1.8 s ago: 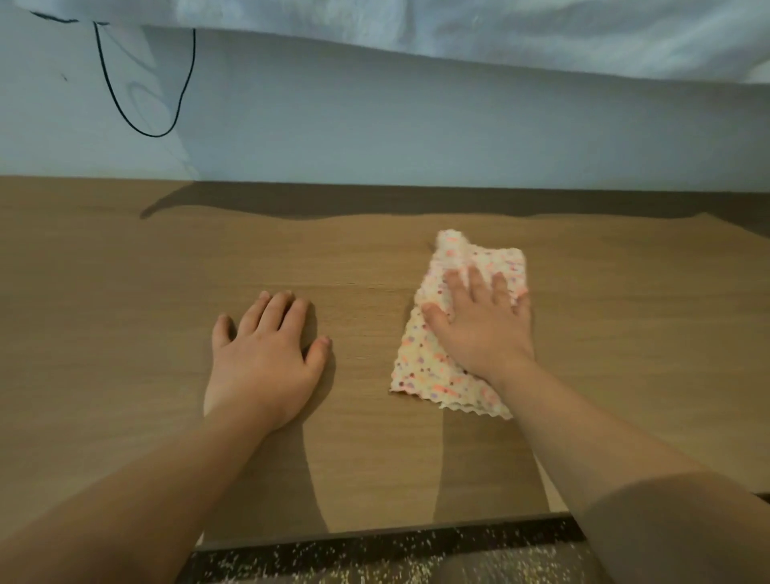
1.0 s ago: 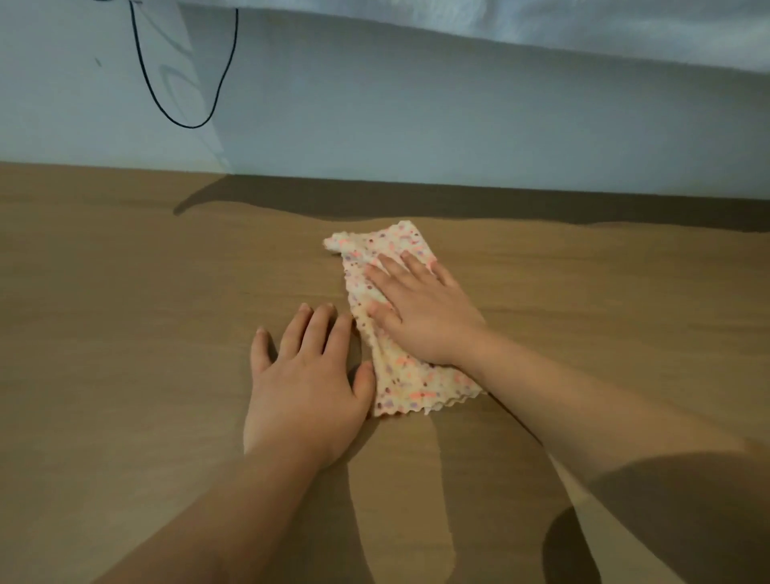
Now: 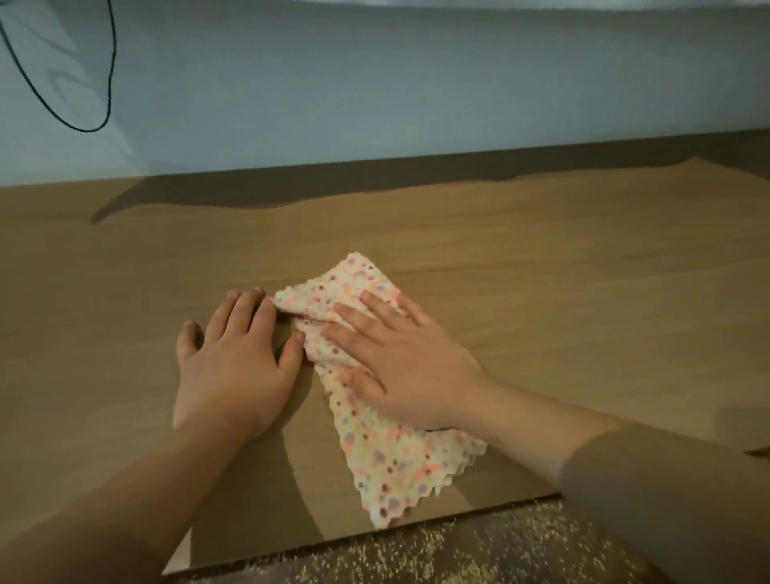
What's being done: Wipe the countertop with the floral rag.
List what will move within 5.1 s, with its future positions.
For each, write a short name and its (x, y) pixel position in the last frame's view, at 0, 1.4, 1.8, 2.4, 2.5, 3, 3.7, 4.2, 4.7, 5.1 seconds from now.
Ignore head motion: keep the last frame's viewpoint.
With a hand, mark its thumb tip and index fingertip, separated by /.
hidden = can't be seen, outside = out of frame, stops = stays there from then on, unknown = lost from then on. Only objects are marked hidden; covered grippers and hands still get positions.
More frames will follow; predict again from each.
floral rag: (384, 385) (413, 360) (525, 317) (503, 380) (418, 462) (525, 357) (559, 384) (651, 400) (616, 366) (554, 259)
left hand: (297, 324)/(277, 286) (295, 325)/(275, 285) (298, 324)/(275, 284) (296, 323)/(274, 285) (296, 323)/(275, 283) (296, 325)/(276, 284) (295, 326)/(275, 296) (458, 370)/(429, 326) (506, 269)/(482, 238) (489, 236)/(461, 209)
right hand: (342, 359)/(323, 308) (368, 339)/(369, 283) (497, 288)/(506, 251) (463, 345)/(478, 291) (365, 420)/(376, 343) (483, 322)/(501, 274) (515, 346)/(536, 295) (601, 373)/(611, 317) (566, 328)/(575, 277) (526, 229)/(539, 195)

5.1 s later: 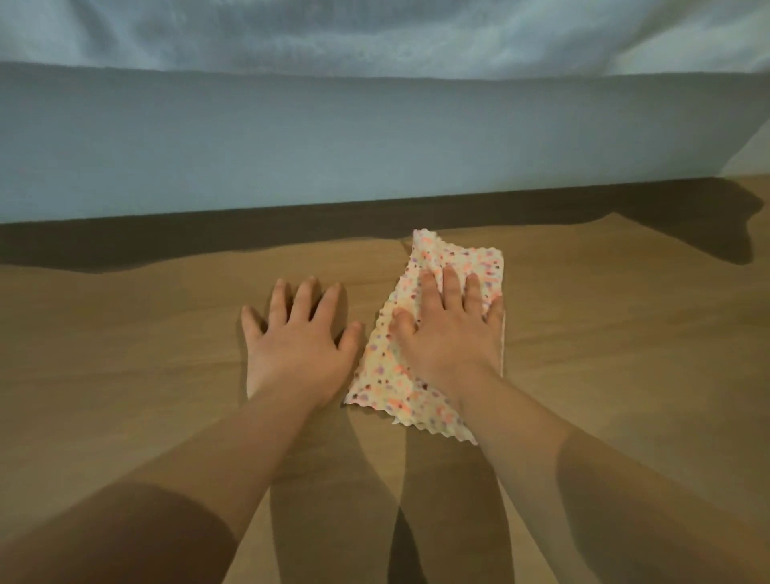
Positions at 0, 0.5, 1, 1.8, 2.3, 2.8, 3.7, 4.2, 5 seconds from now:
floral rag: (438, 337) (427, 288) (419, 249) (452, 259) (441, 248) (469, 364) (445, 473) (627, 508) (766, 493)
left hand: (355, 315)/(338, 277) (354, 306)/(334, 268) (356, 313)/(336, 272) (357, 313)/(337, 273) (357, 313)/(335, 272) (354, 316)/(334, 277) (361, 353)/(337, 312) (449, 443)/(371, 389) (452, 441)/(400, 399)

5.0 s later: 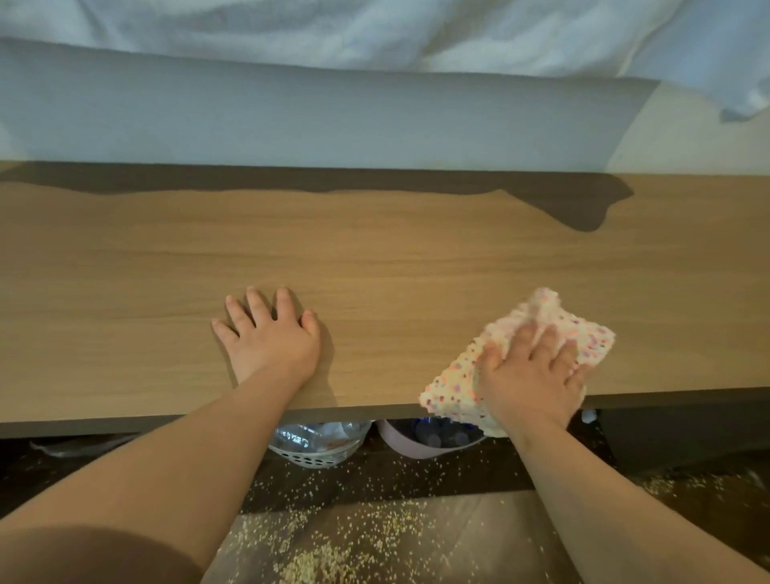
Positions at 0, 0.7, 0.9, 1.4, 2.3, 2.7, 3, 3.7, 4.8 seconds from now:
floral rag: (520, 365) (380, 250) (361, 221) (445, 240) (442, 354) (389, 359) (436, 356) (410, 280) (452, 248)
left hand: (305, 309)/(281, 286) (307, 307)/(280, 279) (306, 306)/(280, 282) (308, 305)/(281, 279) (306, 306)/(281, 286) (305, 307)/(281, 284) (306, 307)/(280, 285) (306, 304)/(282, 280) (407, 229)/(394, 214)
right hand: (492, 339)/(530, 315) (350, 235)/(365, 209) (338, 206)/(352, 184) (422, 221)/(443, 203) (418, 363)/(420, 317) (360, 324)/(369, 286) (407, 342)/(412, 299) (386, 254)/(403, 228) (424, 224)/(441, 199)

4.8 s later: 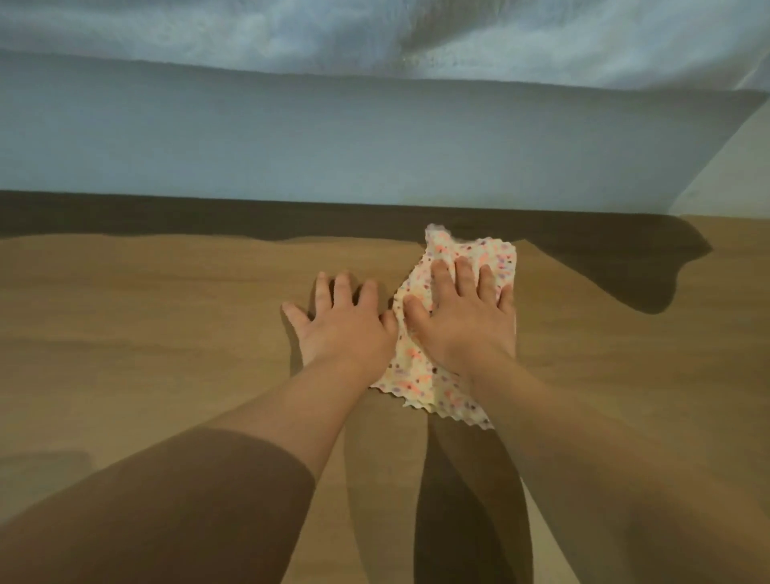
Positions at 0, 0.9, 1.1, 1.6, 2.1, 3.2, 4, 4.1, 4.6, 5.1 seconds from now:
floral rag: (452, 328) (500, 290) (524, 344) (521, 288) (512, 249) (509, 312) (625, 523) (684, 546) (667, 579) (742, 557)
left hand: (387, 302)/(374, 274) (410, 280)/(378, 255) (409, 277)/(377, 255) (418, 278)/(380, 254) (418, 277)/(381, 249) (417, 282)/(383, 256) (466, 370)/(437, 321) (490, 393)/(451, 341) (537, 429)/(489, 365) (548, 434)/(528, 375)
right hand: (413, 294)/(441, 255) (469, 253)/(507, 231) (490, 300)/(529, 265) (501, 251)/(543, 235) (494, 218)/(542, 205) (476, 276)/(502, 242) (583, 481)/(572, 382) (632, 481)/(642, 399) (611, 522)/(625, 430) (699, 480)/(722, 413)

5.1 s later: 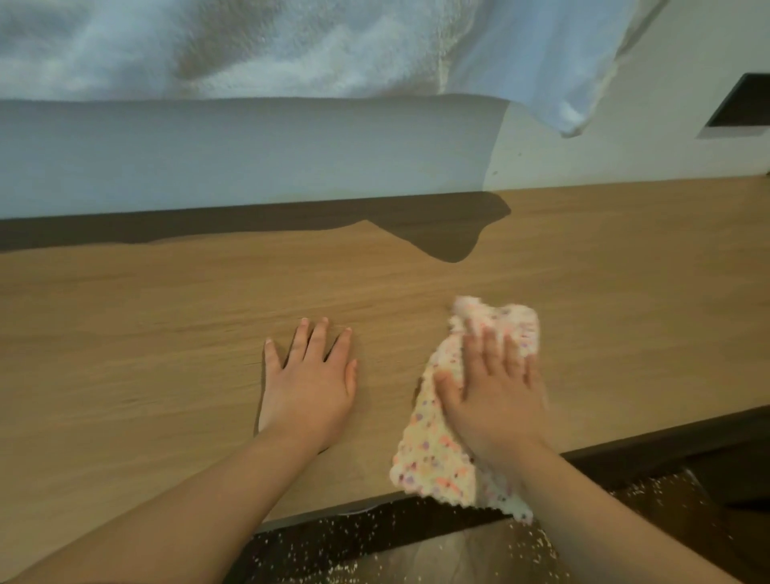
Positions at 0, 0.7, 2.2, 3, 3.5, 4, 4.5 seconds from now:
floral rag: (476, 407) (507, 403) (443, 297) (490, 236) (485, 333) (472, 380) (521, 396)
left hand: (352, 352)/(347, 315) (397, 316)/(374, 287) (395, 304)/(372, 278) (398, 307)/(372, 278) (390, 316)/(370, 289) (388, 323)/(363, 303) (414, 322)/(379, 297)
right hand: (442, 359)/(472, 317) (468, 374)/(464, 319) (413, 276)/(405, 245) (461, 215)/(489, 207) (454, 322)/(442, 281) (442, 365)/(430, 335) (491, 389)/(474, 346)

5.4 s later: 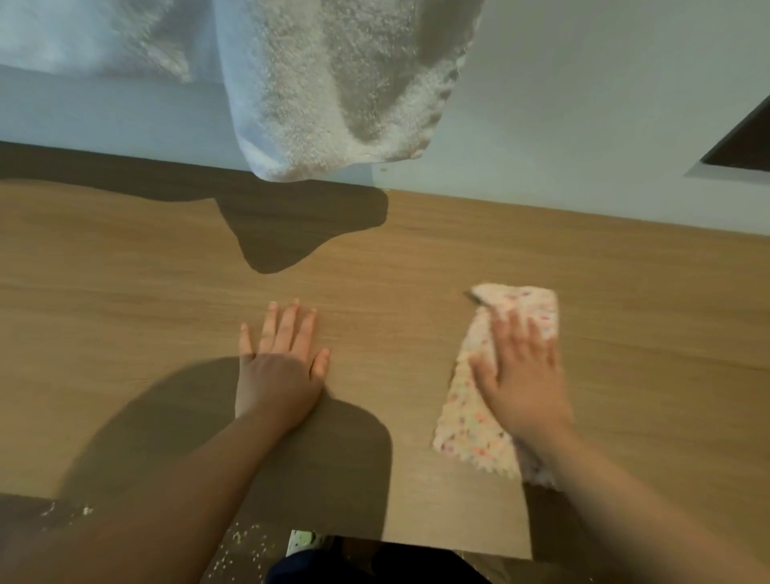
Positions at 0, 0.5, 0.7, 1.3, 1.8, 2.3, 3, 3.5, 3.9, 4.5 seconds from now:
floral rag: (505, 383) (373, 317) (360, 266) (445, 361) (588, 416) (620, 472) (587, 474) (735, 481) outside outside
left hand: (323, 342)/(311, 298) (326, 345)/(311, 313) (323, 349)/(310, 318) (326, 343)/(308, 313) (428, 407)/(389, 349) (428, 416)/(395, 354) (452, 433)/(425, 382) (590, 438)/(546, 386) (623, 452)/(593, 404) (636, 453)/(597, 416)
right hand: (477, 350)/(500, 305) (346, 303)/(344, 264) (333, 253)/(333, 223) (417, 335)/(434, 290) (560, 375)/(582, 336) (600, 432)/(613, 384) (561, 434)/(582, 388) (706, 445)/(710, 393) (765, 460)/(727, 394) outside

